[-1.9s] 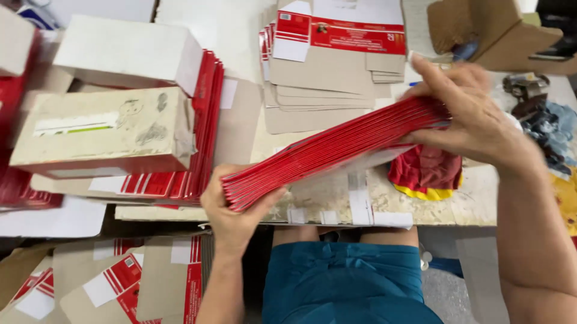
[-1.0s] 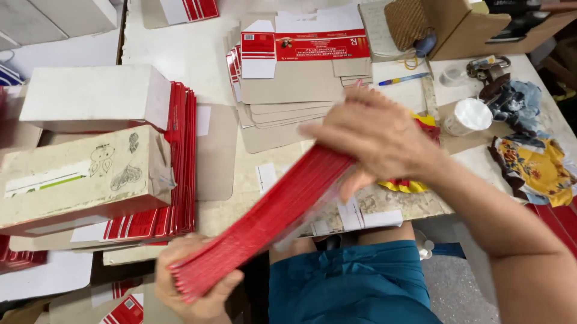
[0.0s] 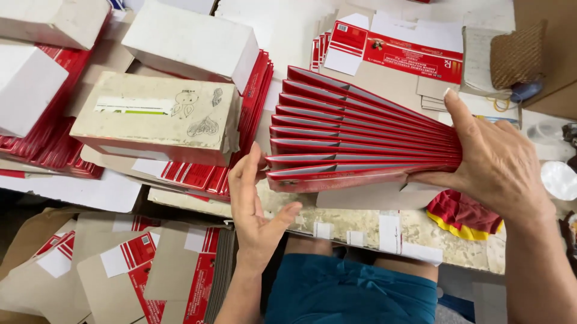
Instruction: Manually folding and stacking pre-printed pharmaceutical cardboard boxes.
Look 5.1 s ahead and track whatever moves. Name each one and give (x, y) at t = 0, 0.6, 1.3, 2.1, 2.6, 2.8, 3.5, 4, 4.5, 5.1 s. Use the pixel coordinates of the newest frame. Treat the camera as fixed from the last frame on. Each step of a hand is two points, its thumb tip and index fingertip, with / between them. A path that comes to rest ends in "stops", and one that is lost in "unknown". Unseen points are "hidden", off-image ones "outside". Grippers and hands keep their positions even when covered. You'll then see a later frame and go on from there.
stack of folded red cartons: (365, 137) (368, 150) (370, 162) (372, 207) (373, 206) (372, 205) (373, 208) (430, 252) (326, 179) (318, 161)
red and white printed carton blank: (395, 59) (395, 59) (395, 59) (395, 59) (394, 60) (389, 63) (410, 83) (359, 182) (451, 218) (380, 214)
left hand: (307, 205)/(252, 146) (249, 186)/(266, 150) (267, 179)/(267, 119) (370, 178)/(367, 155) (370, 183)/(368, 159) (369, 182)/(365, 159) (367, 186)/(364, 162) (345, 185)/(340, 165) (360, 170)/(347, 134) (323, 172)/(339, 161)
right hand: (415, 186)/(457, 92) (414, 189)/(463, 96) (425, 190)/(459, 111) (391, 193)/(405, 125) (344, 78)/(335, 42) (338, 78)/(327, 45) (374, 83)/(356, 38) (455, 147)/(498, 103) (574, 197)/outside (466, 189)/(494, 158)

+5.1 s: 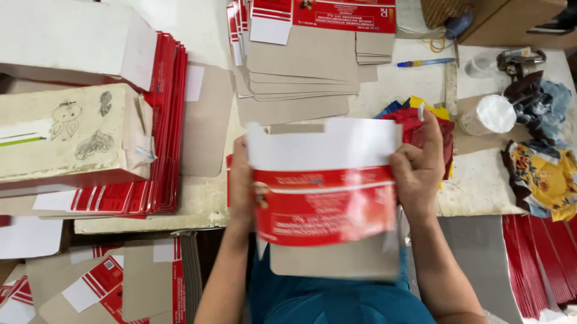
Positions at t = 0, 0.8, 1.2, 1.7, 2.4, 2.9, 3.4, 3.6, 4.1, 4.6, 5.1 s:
stack of folded red cartons: (230, 176) (230, 176) (230, 176) (230, 176) (230, 176) (230, 176) (230, 176) (230, 176) (230, 176) (230, 176) (323, 163)
red and white printed carton blank: (325, 200) (380, 181) (369, 188) (337, 191) (366, 185) (343, 180) (328, 195) (317, 199) (332, 191) (365, 190) (378, 197)
left hand: (253, 171)/(272, 152) (277, 175)/(262, 139) (292, 202)/(247, 159) (289, 202)/(238, 163) (299, 196)/(248, 160) (297, 197)/(243, 161) (307, 194)/(266, 179) (306, 192)/(263, 181) (312, 171)/(333, 130) (353, 212)/(336, 206) (361, 206)/(344, 200)
right hand: (404, 154)/(429, 113) (363, 171)/(401, 125) (373, 155)/(410, 107) (444, 137)/(455, 110) (418, 151)/(402, 131) (492, 129)/(480, 114) (309, 170)/(287, 147) (286, 172)/(255, 154) (407, 165)/(469, 138) (382, 210)/(369, 142) (362, 188)/(332, 119)

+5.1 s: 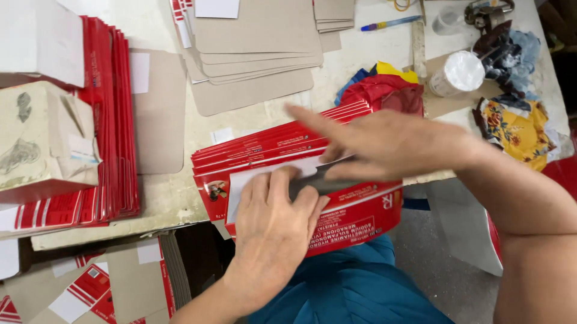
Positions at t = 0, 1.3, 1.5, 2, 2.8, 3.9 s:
stack of folded red cartons: (279, 157) (265, 159) (256, 131) (264, 168) (275, 134) (275, 145)
red, yellow and blue cloth: (383, 95) (383, 95) (383, 95) (383, 95) (383, 95) (218, 95)
left hand: (325, 200)/(307, 195) (264, 214)/(221, 107) (260, 156)/(220, 140) (261, 206)/(218, 184) (303, 173)/(261, 80) (334, 193)/(330, 87)
right hand: (329, 177)/(292, 105) (336, 173)/(283, 58) (270, 153)/(266, 50) (317, 102)/(292, 53) (395, 75)/(418, 14) (167, 115)/outside

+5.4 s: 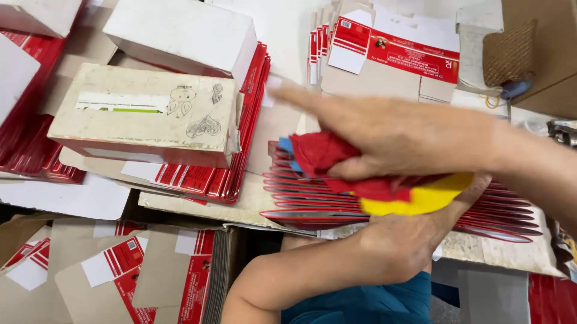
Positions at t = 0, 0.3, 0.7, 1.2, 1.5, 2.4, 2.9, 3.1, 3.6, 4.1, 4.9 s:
stack of folded red cartons: (397, 198) (392, 201) (389, 195) (390, 194) (375, 186) (405, 208) (406, 182) (408, 187) (409, 191) (406, 181) (377, 179)
red, yellow and blue cloth: (370, 173) (306, 153) (351, 197) (443, 97) (395, 144) (412, 140) (420, 92) (348, 141) (339, 125) (334, 117) (385, 115)
left hand: (438, 254)/(488, 173) (437, 259)/(491, 182) (428, 237)/(456, 206) (431, 207)/(443, 181) (444, 193)/(455, 168) (438, 213)/(460, 168) (427, 207)/(457, 161) (434, 203)/(463, 155) (438, 211)/(461, 156) (445, 207)/(462, 177) (436, 198)/(450, 179)
right hand: (333, 172)/(278, 63) (281, 162)/(239, 64) (315, 212)/(242, 129) (438, 139)/(457, 14) (452, 225)/(488, 121) (419, 126)/(408, 78) (416, 99)/(408, 16) (361, 144)/(326, 83) (349, 142)/(308, 87) (325, 124)/(291, 76) (458, 226)/(459, 105)

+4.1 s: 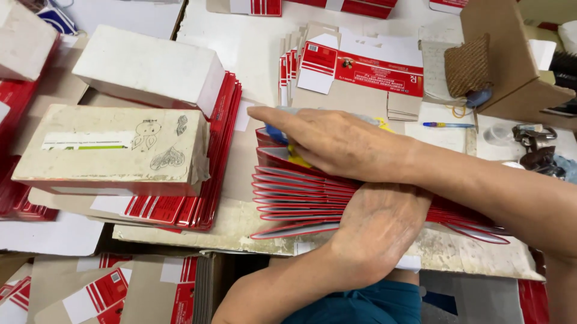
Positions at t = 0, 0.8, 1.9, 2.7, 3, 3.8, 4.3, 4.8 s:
stack of folded red cartons: (374, 193) (350, 192) (362, 193) (386, 184) (373, 183) (188, 150) (18, 120) (24, 124)
red, yellow and blue cloth: (302, 140) (353, 137) stops
plain white box: (149, 70) (149, 70) (149, 70) (149, 70) (149, 70) (136, 61) (220, 61) (279, 56)
left hand: (411, 215)/(423, 186) (401, 208)/(410, 188) (313, 209)/(240, 132) (314, 222)/(284, 164) (312, 219)/(293, 189) unknown
right hand: (291, 147)/(253, 107) (429, 233)/(414, 121) (449, 216)/(497, 137) (452, 201)/(466, 136) (424, 208)/(436, 128) (168, 95)/(138, 10) (198, 42)/outside (263, 77)/(269, 15)

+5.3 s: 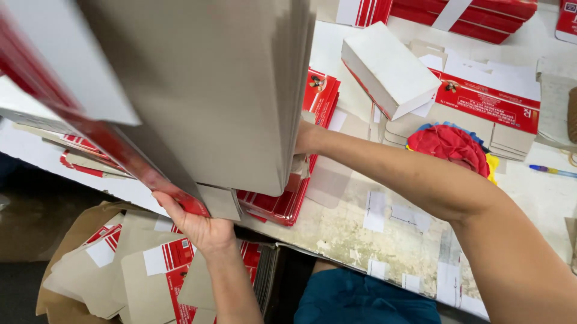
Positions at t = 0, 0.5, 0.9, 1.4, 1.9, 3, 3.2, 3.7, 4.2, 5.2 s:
stack of folded red cartons: (180, 103) (225, 109) (246, 138) (242, 150) (246, 150) (229, 181) (278, 129) stops
red, yellow and blue cloth: (451, 155) (451, 155) (451, 155) (451, 155) (451, 155) (451, 155) (451, 155) (530, 181) (555, 226) (524, 210)
plain white box: (389, 70) (389, 70) (389, 70) (389, 70) (384, 75) (217, 132) stops
cream box with doodles: (302, 144) (351, 57) (347, 49) (267, 78) (273, 70) stops
left hand: (154, 196)/(165, 169) (165, 193)/(172, 176) (194, 174)/(202, 166) (204, 173)/(178, 166) (188, 182)/(183, 171) (184, 173)/(170, 168) (182, 166)/(173, 165) (238, 191)/(225, 188) (277, 237)/(265, 235) (210, 271)/(192, 262)
right hand: (264, 151)/(251, 133) (367, 50)/(358, 45) (356, 56)/outside (273, 108)/(259, 29) (344, 64)/(366, 13) (229, 177)/(218, 96) (351, 162)/(384, 99) (539, 201)/(575, 164) (493, 241)/(555, 223) (516, 238)/(530, 226)

